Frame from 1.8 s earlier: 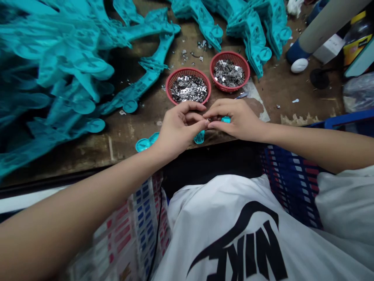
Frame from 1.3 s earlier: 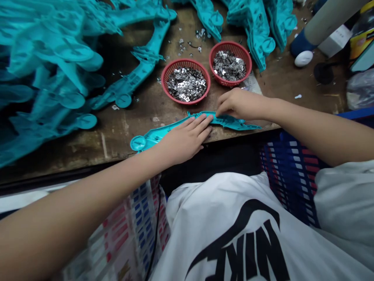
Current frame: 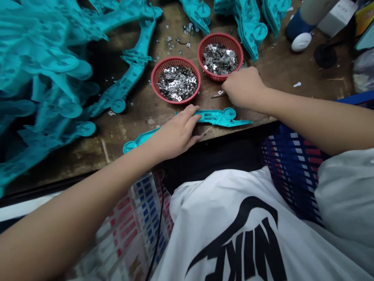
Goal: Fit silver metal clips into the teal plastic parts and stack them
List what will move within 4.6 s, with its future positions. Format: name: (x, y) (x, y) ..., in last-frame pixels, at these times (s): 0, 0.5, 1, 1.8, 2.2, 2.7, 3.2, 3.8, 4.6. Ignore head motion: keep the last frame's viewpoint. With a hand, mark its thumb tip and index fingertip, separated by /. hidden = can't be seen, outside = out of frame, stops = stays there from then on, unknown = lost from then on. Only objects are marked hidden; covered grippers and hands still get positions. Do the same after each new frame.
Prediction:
teal plastic part: (187, 121) (189, 122) (188, 121) (187, 125) (186, 124) (181, 125) (181, 96) outside outside
teal plastic part: (117, 17) (117, 17) (117, 17) (117, 17) (117, 17) (117, 17) (117, 17) (117, 17) (97, 32)
thin metal pick tool: (221, 95) (211, 114) (211, 114) (210, 96) (208, 101) (214, 100) (213, 97) (213, 93) (213, 93)
left hand: (197, 134)/(202, 116) (198, 132)/(202, 109) (196, 131)/(202, 111) (197, 130)/(205, 112) (197, 131)/(204, 113) (199, 127)/(205, 114) (218, 146)/(232, 131) (205, 135)/(211, 135) (204, 137)/(204, 139)
right hand: (231, 91)/(229, 93) (206, 117)/(209, 113) (207, 120)/(203, 113) (204, 102)/(202, 102) (208, 106)/(203, 107) (216, 106)/(214, 101) (241, 96)/(232, 80) outside (127, 37)/(105, 12)

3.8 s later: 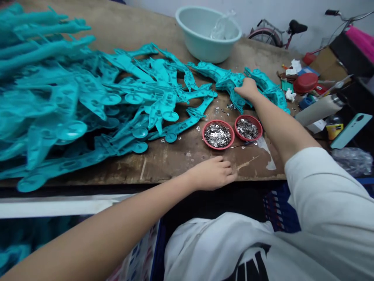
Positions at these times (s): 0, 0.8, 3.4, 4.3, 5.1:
teal plastic part: (188, 95) (178, 96) hidden (227, 165) (222, 160)
left hand: (227, 177)/(231, 178) (224, 178)/(223, 180) unknown
right hand: (236, 90)/(239, 91) (196, 104)/(189, 91) unknown

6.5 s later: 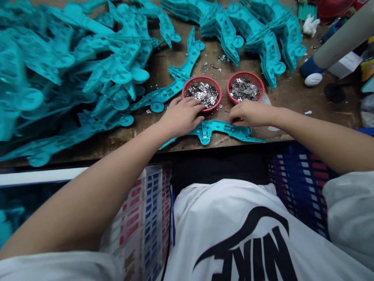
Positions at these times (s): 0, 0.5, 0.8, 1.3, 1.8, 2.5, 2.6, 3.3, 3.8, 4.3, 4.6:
small silver metal clip: hidden hidden hidden (225, 100) (222, 114) (224, 116) stops
left hand: (201, 116)/(205, 109) (200, 117)/(207, 110) (200, 118)/(207, 110) (208, 106)/(214, 101) (221, 116)/(215, 114) (228, 117)/(223, 118) (230, 115)/(224, 117) (228, 117)/(224, 118) stops
right hand: (232, 124)/(230, 127) (229, 125)/(228, 129) (230, 125)/(227, 130) (227, 109)/(219, 106) (221, 115)/(217, 115) (223, 116)/(218, 118) (224, 115)/(218, 116) (224, 117)/(219, 120) stops

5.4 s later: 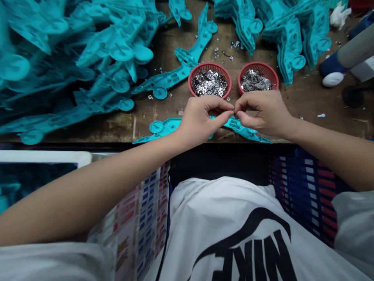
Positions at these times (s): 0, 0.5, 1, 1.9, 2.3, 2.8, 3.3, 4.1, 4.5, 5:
left hand: (234, 115)/(233, 116) (245, 109)/(234, 110) (251, 112)/(240, 109) (235, 113)/(236, 108) (234, 113)/(235, 108) (235, 116)/(236, 113) (240, 111)/(237, 111) (245, 119)/(239, 117) (240, 121)/(239, 114) (215, 100)/(216, 83)
right hand: (235, 113)/(230, 116) (236, 113)/(231, 113) (237, 113)/(235, 117) (234, 116)/(230, 118) (233, 116)/(226, 116) (233, 118)/(226, 117) (233, 117)/(227, 118) (239, 116)/(237, 121) (241, 114)/(238, 120) (236, 115)/(236, 115)

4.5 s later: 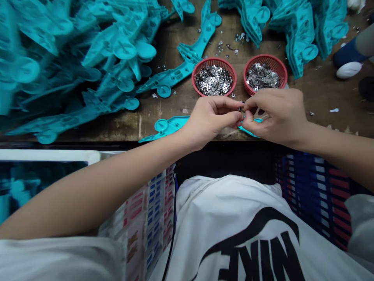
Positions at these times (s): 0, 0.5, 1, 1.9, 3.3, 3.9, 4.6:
small silver metal clip: (243, 109) (242, 105) (239, 107) (235, 115) (236, 118) (235, 119) hidden
left hand: (246, 118)/(245, 111) (219, 96)/(220, 79) (239, 114)/(236, 112) (221, 133)/(228, 127) (219, 134)/(234, 126) (221, 132)/(234, 126) (221, 125)/(224, 120)
right hand: (247, 111)/(244, 116) (241, 111)/(241, 111) (233, 112)/(234, 113) (240, 116)/(237, 117) (240, 122)/(240, 125) (240, 122)/(240, 125) (251, 106)/(262, 107)

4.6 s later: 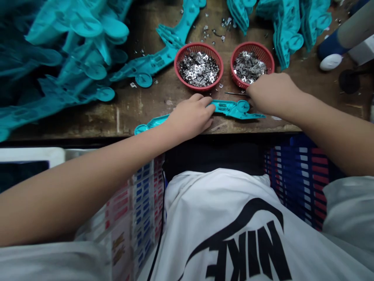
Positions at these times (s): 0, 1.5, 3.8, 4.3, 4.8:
thin metal pick tool: (237, 94) (230, 105) (239, 102) (233, 97) (241, 97)
left hand: (209, 118)/(212, 113) (207, 118)/(218, 99) (212, 114)/(222, 96) (207, 115)/(216, 89) (208, 119)/(222, 107)
right hand: (240, 98)/(250, 100) (239, 102)/(237, 105) unknown

